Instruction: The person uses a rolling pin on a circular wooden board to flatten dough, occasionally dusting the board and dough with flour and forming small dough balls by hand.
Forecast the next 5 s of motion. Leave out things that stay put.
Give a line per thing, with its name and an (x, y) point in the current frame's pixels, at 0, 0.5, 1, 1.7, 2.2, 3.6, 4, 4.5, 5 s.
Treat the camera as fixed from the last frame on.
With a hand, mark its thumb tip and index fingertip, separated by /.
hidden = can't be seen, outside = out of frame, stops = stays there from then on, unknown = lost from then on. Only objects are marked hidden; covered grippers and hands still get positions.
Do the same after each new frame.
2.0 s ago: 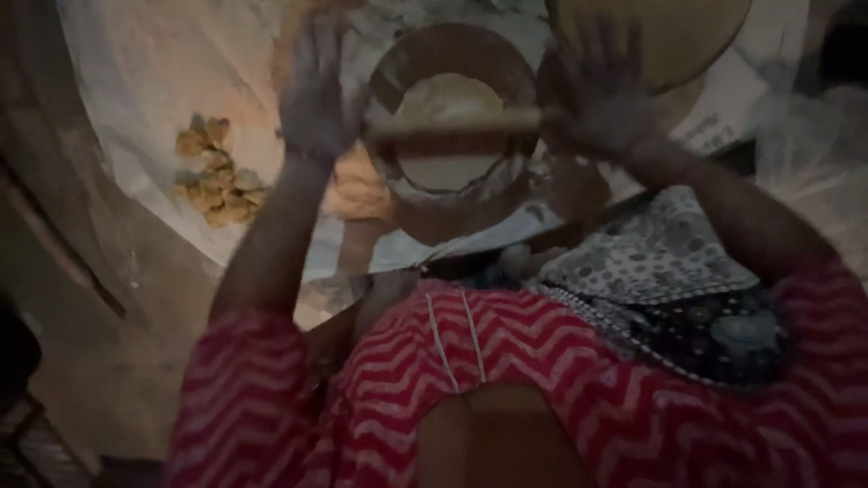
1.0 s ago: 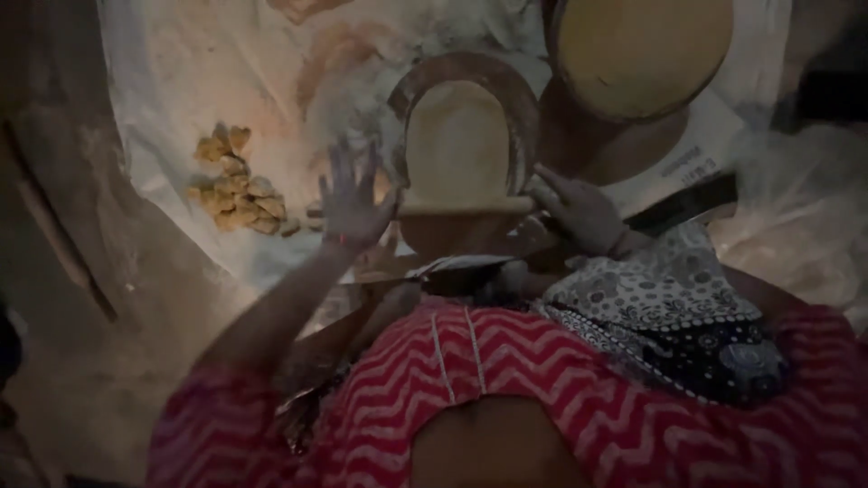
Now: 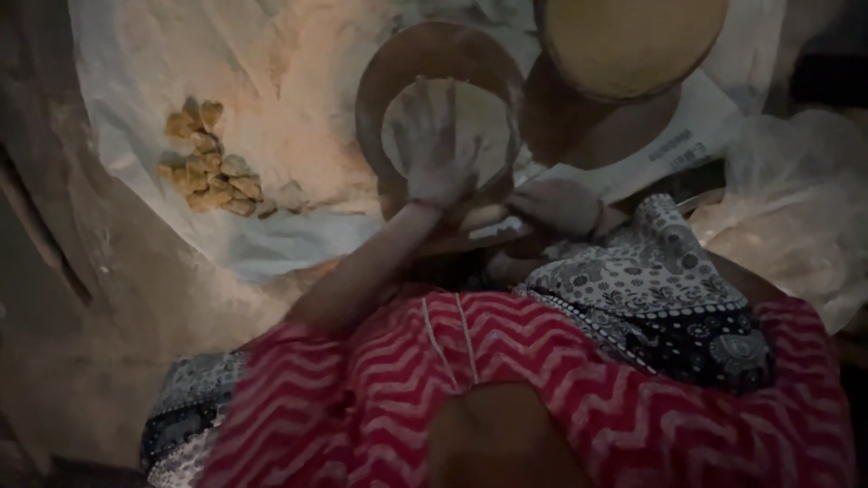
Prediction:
wooden rolling pin: (454, 222) (432, 78) (440, 168) (431, 178) (432, 178) (429, 195) (441, 208) (430, 128) (428, 110)
large round dough sheet: (450, 133) (447, 135) (447, 135) (447, 135) (447, 135) (425, 142) (429, 143) (427, 134) (427, 134)
left hand: (479, 146)/(454, 95) (330, 4)/outside (386, 171)/(374, 115) (409, 191)/(407, 141) (410, 190)/(405, 140) (430, 157)/(454, 96) (419, 177)/(415, 128) (341, 95)/(325, 63) unknown
right hand: (526, 228)/(508, 200) (546, 41)/outside (555, 124)/(553, 116) (559, 157)/(547, 120) (591, 51)/outside (519, 227)/(506, 197) (518, 221)/(508, 194) (539, 108)/(539, 70) (528, 88)/(529, 39)

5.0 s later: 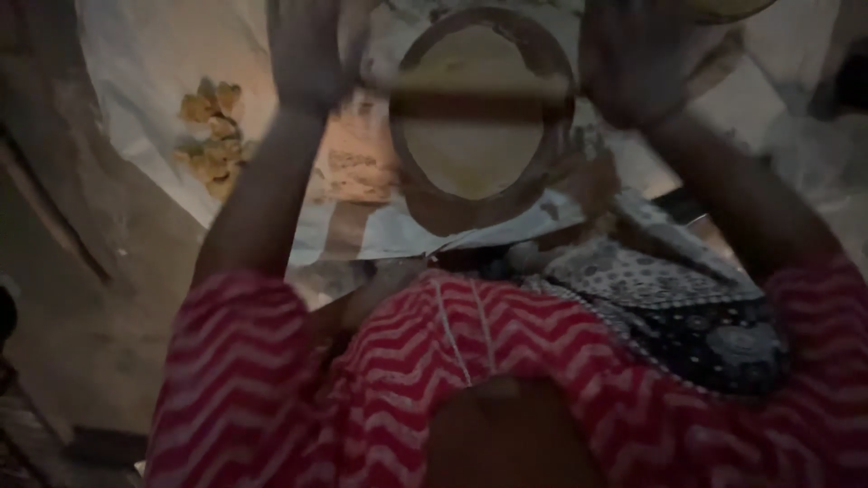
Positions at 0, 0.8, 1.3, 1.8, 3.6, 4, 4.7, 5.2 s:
wooden rolling pin: (477, 84) (480, 206) (472, 76) (468, 96) (460, 69) (489, 185) (472, 226) (454, 68)
large round dough sheet: (473, 114) (464, 130) (466, 127) (466, 127) (466, 127) (476, 112) (479, 123) (465, 142)
right hand: (589, 64)/(598, 10) (549, 201)/(541, 184) (592, 71)/(613, 3) (578, 89)/(581, 45) (574, 52)/outside (563, 197)/(561, 175) (551, 223)/(539, 192) (576, 27)/(587, 8)

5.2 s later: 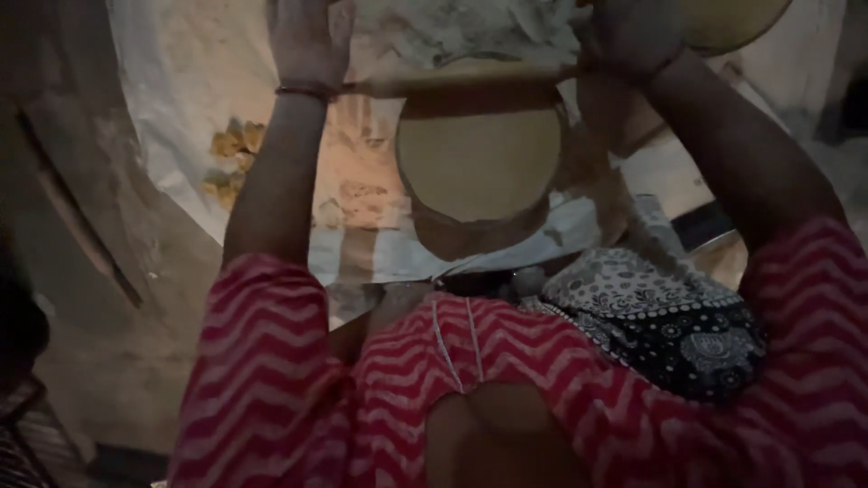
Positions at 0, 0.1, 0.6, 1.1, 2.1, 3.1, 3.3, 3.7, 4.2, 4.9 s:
wooden rolling pin: (464, 81) (478, 107) (477, 130) (481, 203) (479, 91) (488, 207) (489, 218) hidden hidden (507, 183)
large round dough sheet: (480, 142) (480, 142) (480, 142) (480, 142) (480, 142) (487, 101) (488, 115) (496, 108) (487, 93) (683, 12)
right hand: (575, 39)/(584, 22) (582, 74)/(586, 55) (586, 84)/(584, 69) (568, 211)/(566, 200) unknown

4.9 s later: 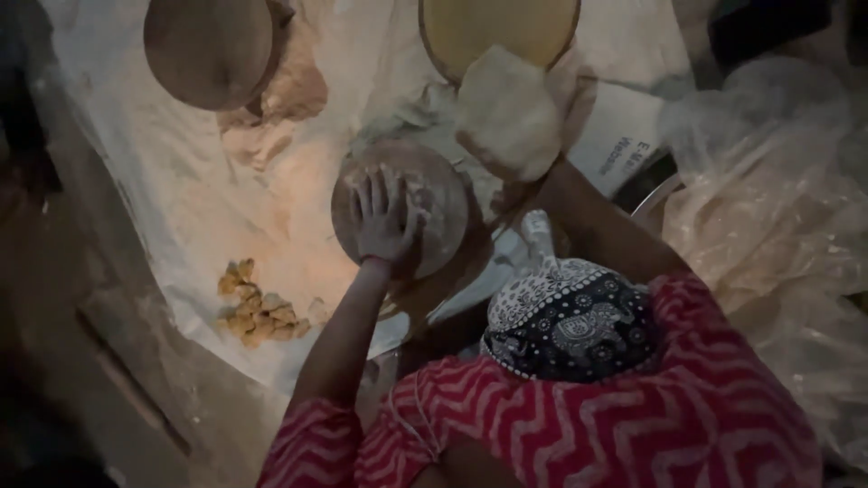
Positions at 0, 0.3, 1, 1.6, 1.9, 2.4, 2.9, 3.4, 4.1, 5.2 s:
large round dough sheet: (510, 114) (512, 86) (515, 46) stops
left hand: (419, 208)/(396, 168) (425, 214)/(405, 172) (419, 212)/(402, 172) (383, 217)/(347, 194) (297, 283)/(266, 278) (258, 332)/(251, 320) (314, 334)/(309, 311) (321, 327)/(317, 302) (293, 322)/(291, 295) (299, 322)/(327, 295)

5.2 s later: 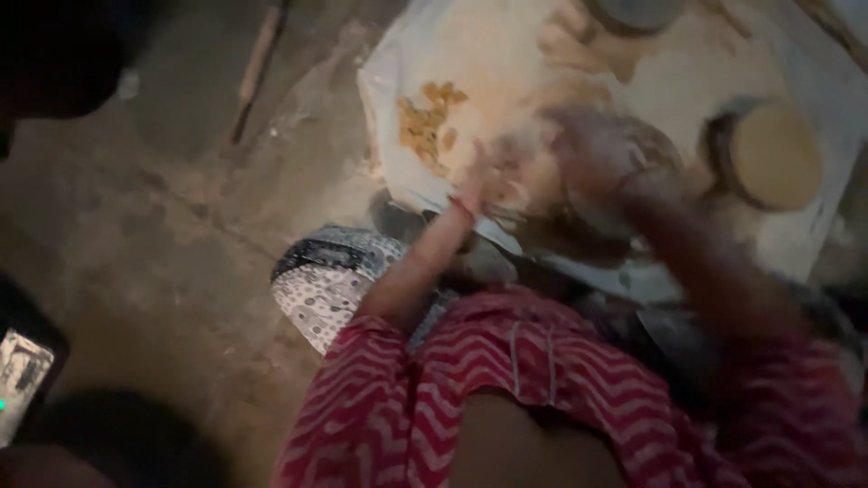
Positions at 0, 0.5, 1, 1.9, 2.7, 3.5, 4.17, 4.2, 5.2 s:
wooden rolling pin: (588, 232) (588, 232) (588, 232) (588, 232) (588, 232) (600, 246) (587, 235) (591, 228) (604, 198)
small piece of dough: hidden (480, 134) (544, 103) (544, 103) (544, 103) (611, 132) (697, 171) (685, 161) (746, 125)
left hand: (488, 143)/(515, 149) (469, 108)/(480, 106) (583, 77)/(572, 56) (545, 68)/(544, 78) (565, 82)/(568, 79) (573, 94)/(565, 69) (667, 190)/(696, 152) (664, 183)/(689, 150) (610, 134)/(634, 99)
right hand: (529, 148)/(525, 132) (795, 163)/(808, 151) (778, 244)/(777, 235) (776, 230)/(777, 227) (764, 234)/(765, 226) (686, 238)/(691, 233) (682, 242)/(693, 235) (687, 239)/(700, 231) (722, 214)/(761, 162)

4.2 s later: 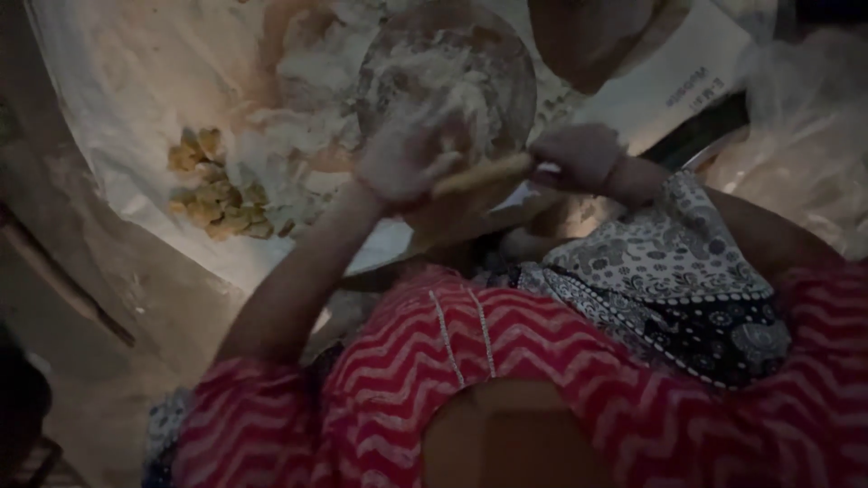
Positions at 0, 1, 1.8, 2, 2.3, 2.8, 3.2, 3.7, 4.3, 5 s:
wooden rolling pin: (468, 178) (452, 150) (434, 60) (453, 166) (428, 57) (438, 64) (463, 153) (437, 230) (451, 223) (437, 163)
small piece of dough: (445, 141) (441, 110) (441, 110) (441, 110) (441, 110) (441, 110) (445, 101) (441, 115) (446, 118) (439, 103)
left hand: (454, 163)/(453, 103) (365, 152)/(352, 102) (324, 21)/outside (366, 147)/(347, 108) (316, 18)/outside (314, 19)/outside (417, 105)/(391, 48) (439, 70)/(442, 54) (479, 170)/(501, 131) (370, 171)/(343, 111)
right hand: (532, 174)/(540, 153) (540, 137)/(533, 60) (530, 81)/outside (541, 147)/(530, 77) (550, 53)/(538, 42) (542, 43)/(562, 20) (537, 153)/(546, 143) (507, 213)/(501, 202) (515, 211)/(511, 194) (532, 155)/(531, 107)

